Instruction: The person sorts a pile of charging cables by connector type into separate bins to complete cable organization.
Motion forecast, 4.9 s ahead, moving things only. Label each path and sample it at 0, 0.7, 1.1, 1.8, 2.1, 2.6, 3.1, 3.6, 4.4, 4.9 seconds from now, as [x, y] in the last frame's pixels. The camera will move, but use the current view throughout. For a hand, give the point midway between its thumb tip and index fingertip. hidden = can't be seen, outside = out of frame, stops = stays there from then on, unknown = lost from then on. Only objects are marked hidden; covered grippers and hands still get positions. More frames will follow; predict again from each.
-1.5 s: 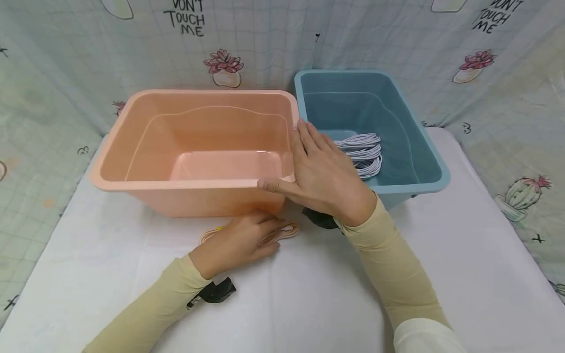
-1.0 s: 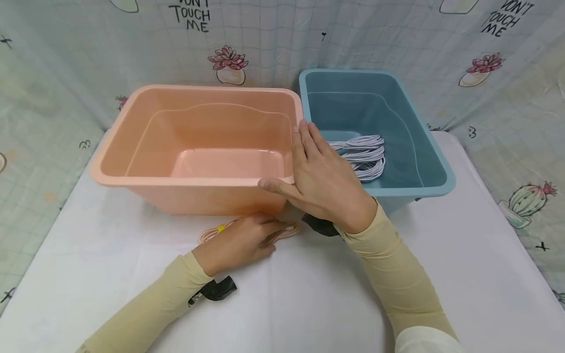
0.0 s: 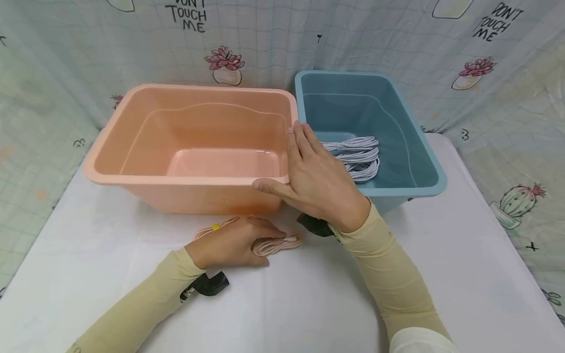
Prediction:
coiled pink charging cable: [275, 245] [280, 251] [281, 249] [284, 249] [284, 247] [271, 244] [254, 249] [242, 249] [217, 196] [203, 154]
left hand: [274, 252] [282, 255] [281, 255] [283, 253] [284, 251] [270, 246] [253, 251] [242, 251] [205, 197] [190, 158]

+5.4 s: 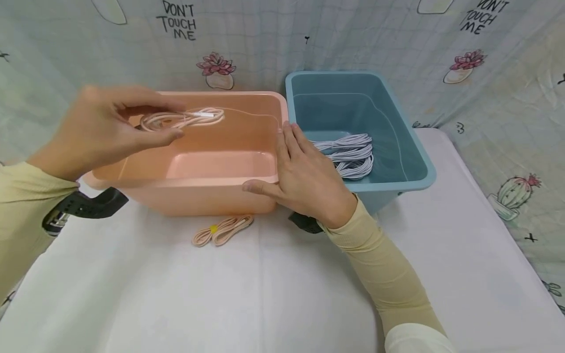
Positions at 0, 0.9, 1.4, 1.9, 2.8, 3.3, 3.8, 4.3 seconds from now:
coiled pink charging cable: [181, 120] [192, 99] [197, 104] [201, 110] [202, 115] [209, 165] stops
left hand: [178, 124] [191, 103] [197, 107] [201, 114] [201, 117] [201, 115] [200, 114] [195, 103]

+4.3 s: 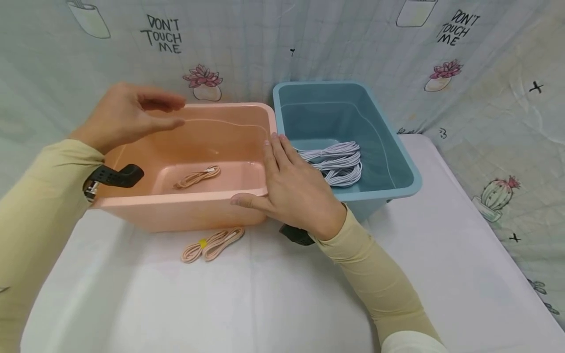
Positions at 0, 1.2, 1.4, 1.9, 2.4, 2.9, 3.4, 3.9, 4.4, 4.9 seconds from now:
left hand: [182, 115] [173, 136] [173, 147] [183, 191] unknown

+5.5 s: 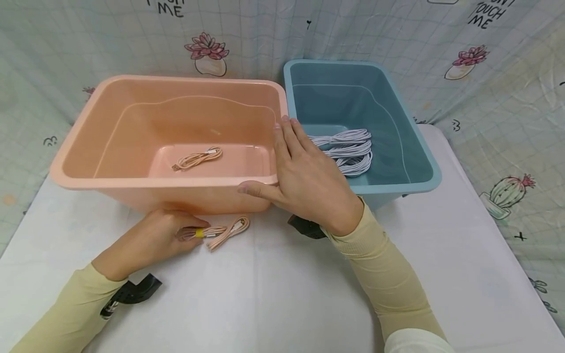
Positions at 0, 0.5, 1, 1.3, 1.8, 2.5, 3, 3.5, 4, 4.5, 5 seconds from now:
pink cable with yellow tie: [200, 233] [201, 233] [199, 232] [200, 230] [198, 229] [198, 234] [195, 221] [204, 211] [193, 176] [191, 146] [189, 109]
left hand: [201, 233] [203, 235] [204, 232] [201, 229] [198, 226] [194, 226] [186, 210] [188, 194] [178, 165] [174, 139] [178, 105]

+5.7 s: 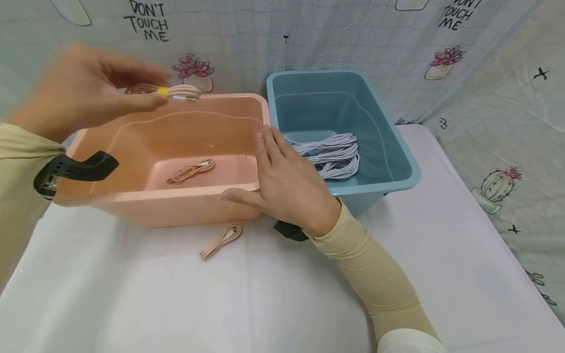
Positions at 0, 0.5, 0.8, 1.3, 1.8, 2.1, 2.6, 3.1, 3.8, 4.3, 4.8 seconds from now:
pink cable with yellow tie: [163, 92] [179, 105] [181, 115] [182, 123] [197, 157] [196, 172] stops
left hand: [162, 92] [178, 109] [181, 116] [183, 123] [181, 117] [180, 116] [182, 111] [173, 107] [166, 125] [169, 144] unknown

